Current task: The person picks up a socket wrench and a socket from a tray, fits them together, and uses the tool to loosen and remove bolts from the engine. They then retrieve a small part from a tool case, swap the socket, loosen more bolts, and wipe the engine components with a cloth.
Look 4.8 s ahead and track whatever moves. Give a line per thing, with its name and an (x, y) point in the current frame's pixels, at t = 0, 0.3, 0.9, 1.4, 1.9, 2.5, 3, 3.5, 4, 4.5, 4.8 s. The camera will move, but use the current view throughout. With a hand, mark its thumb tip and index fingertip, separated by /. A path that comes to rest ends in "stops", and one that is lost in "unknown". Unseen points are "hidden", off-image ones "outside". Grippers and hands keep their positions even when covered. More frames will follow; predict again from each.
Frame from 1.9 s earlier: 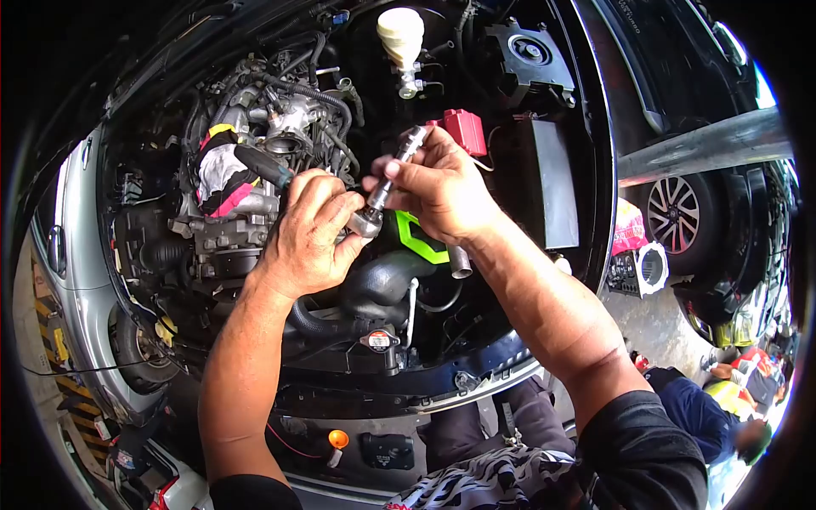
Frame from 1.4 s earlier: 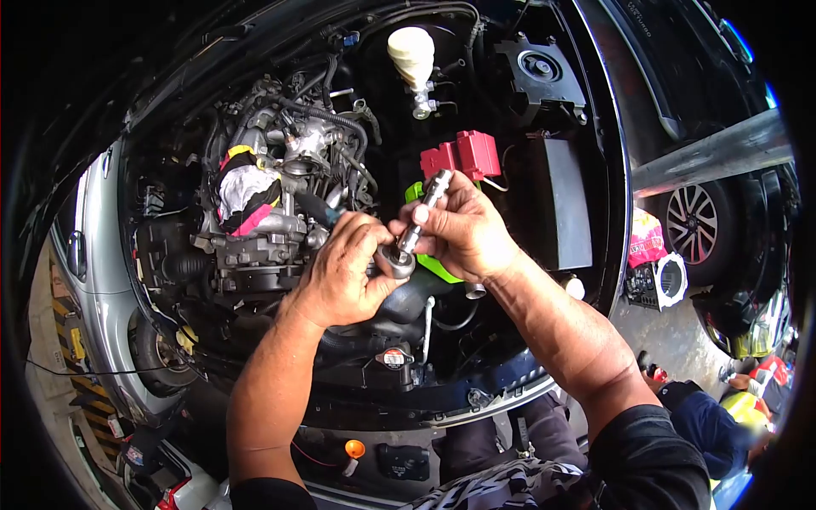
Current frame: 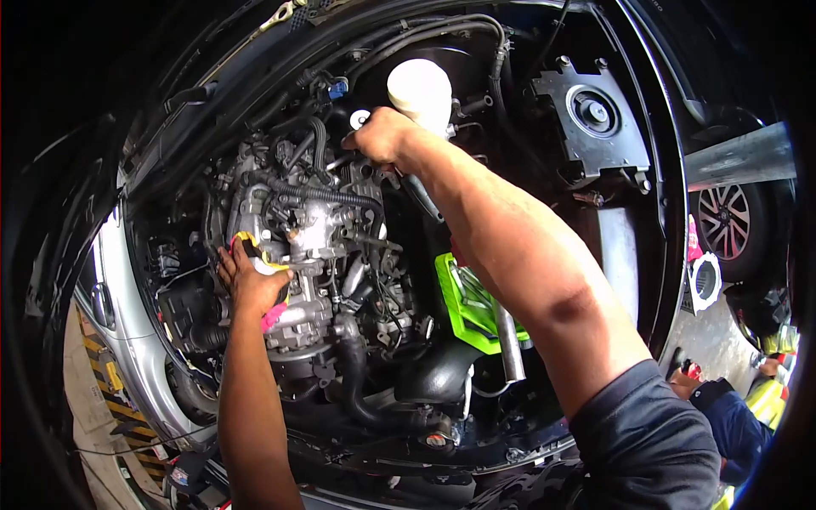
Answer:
ratchet wrench with dark handle: (403, 176) (344, 124) (332, 129) (334, 129) (336, 129) hidden hidden (336, 127) stops
right hand: (348, 144)/(364, 154) (335, 146)/(336, 132) (325, 153)/(320, 141) (337, 153)/(331, 151) (324, 148)/(323, 141) (315, 148)/(329, 150) (312, 147)/(339, 148) (315, 153)/(325, 149) (320, 150)/(324, 148) (317, 149)/(329, 143) (320, 156)/(328, 139)

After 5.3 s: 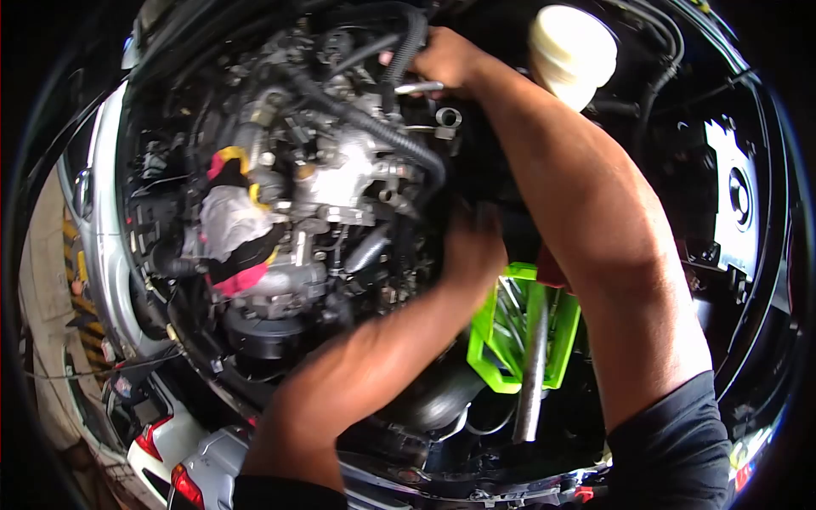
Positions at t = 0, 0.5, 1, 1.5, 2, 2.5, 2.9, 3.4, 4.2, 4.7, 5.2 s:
ratchet wrench with dark handle: hidden hidden hidden hidden hidden hidden hidden (336, 205) (220, 225) (224, 221) hidden
chrome socket with extension bar: hidden hidden hidden hidden hidden hidden hidden hidden (206, 159) (201, 158) (480, 65)
left hand: (491, 218)/(472, 202) (263, 220)/(205, 188) (260, 221)/(219, 188) (260, 220)/(220, 187) (257, 220)/(218, 187) (257, 219)/(218, 187) (259, 219)/(219, 185) (244, 216)/(180, 192) (233, 229)/(208, 201) (251, 231)/(209, 196) (258, 235)/(227, 191)
right hand: (377, 62)/(399, 65) (380, 60)/(390, 63) (385, 53)/(388, 60) (400, 60)/(392, 45) (390, 66)/(390, 50) (390, 60)/(394, 58) (444, 70)/(457, 83) outside/(636, 394) (195, 192)/(210, 209) (179, 186)/(197, 189) (486, 72)/(503, 70)

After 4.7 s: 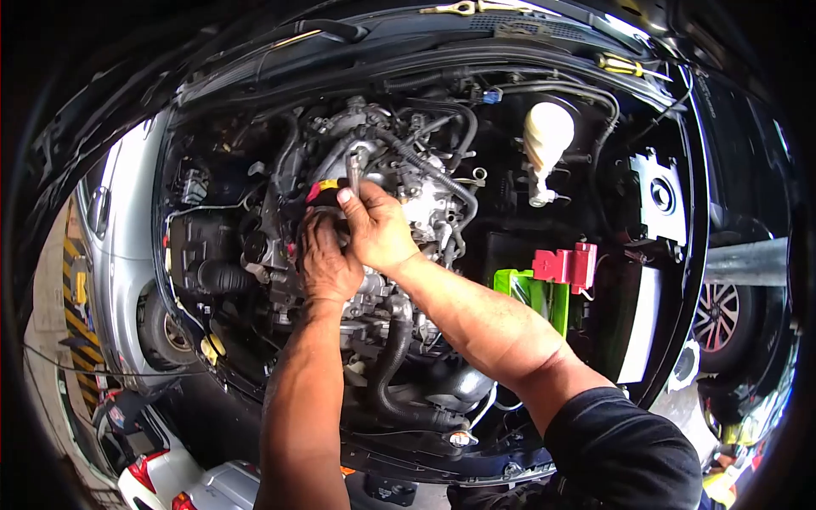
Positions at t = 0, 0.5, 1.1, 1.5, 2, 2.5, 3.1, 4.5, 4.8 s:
chrome socket with extension bar: (353, 178) (498, 143) hidden hidden hidden hidden hidden hidden hidden
right hand: (339, 191)/(340, 198) (503, 148)/(510, 145) (430, 135)/(425, 136) (436, 146)/(433, 148) (426, 121)/(426, 128) (428, 130)/(427, 138) (432, 122)/(425, 130) (434, 124)/(425, 134) (433, 128)/(432, 128)

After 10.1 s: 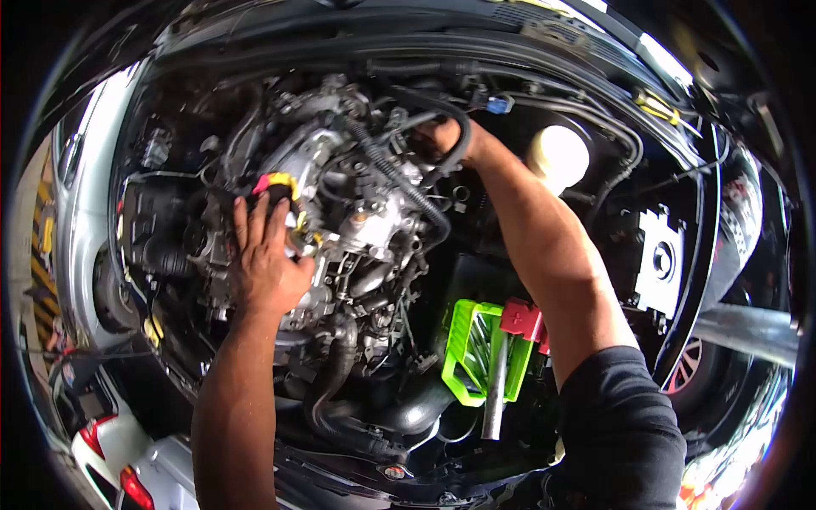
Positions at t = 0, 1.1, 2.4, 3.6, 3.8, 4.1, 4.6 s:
left hand: (294, 253)/(278, 201) (298, 255)/(279, 203) (301, 258)/(276, 206) (301, 259)/(274, 207) (309, 259)/(286, 206) (292, 249)/(282, 199) (286, 239)/(275, 193)
right hand: (416, 125)/(409, 124) (412, 118)/(412, 116) (426, 123)/(420, 127) (417, 129)/(408, 120) (425, 140)/(426, 131) (455, 154)/(451, 127) (509, 242)/(517, 200)

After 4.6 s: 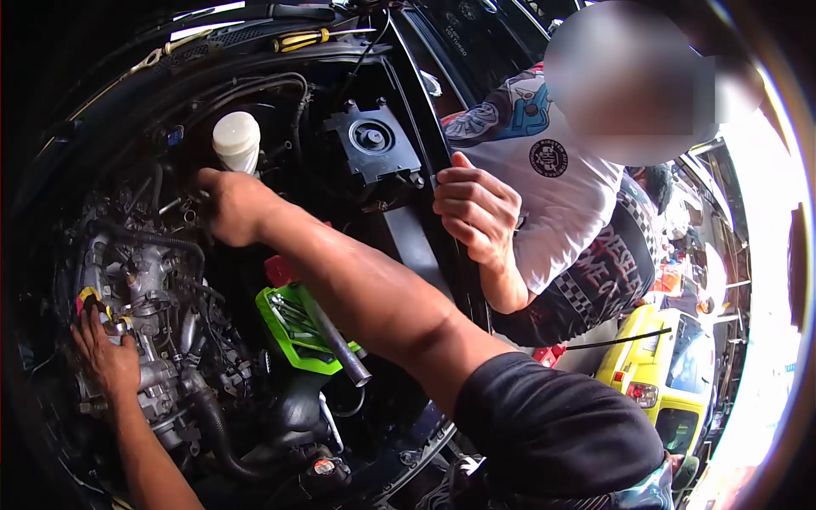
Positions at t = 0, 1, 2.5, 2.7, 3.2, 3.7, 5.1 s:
ratchet wrench with dark handle: hidden hidden (101, 342) (87, 376) outside outside outside
yellow, pink, black and white cloth: (96, 312) (96, 312) (93, 331) (87, 365) outside outside outside
left hand: (113, 337)/(88, 305) (118, 335)/(90, 306) (95, 350)/(81, 334) (84, 375)/(69, 372) outside outside outside
right hand: (206, 218)/(201, 188) (327, 313)/(316, 303) (407, 441)/(398, 430) (443, 449)/(432, 439) (456, 504)/(430, 495) outside outside

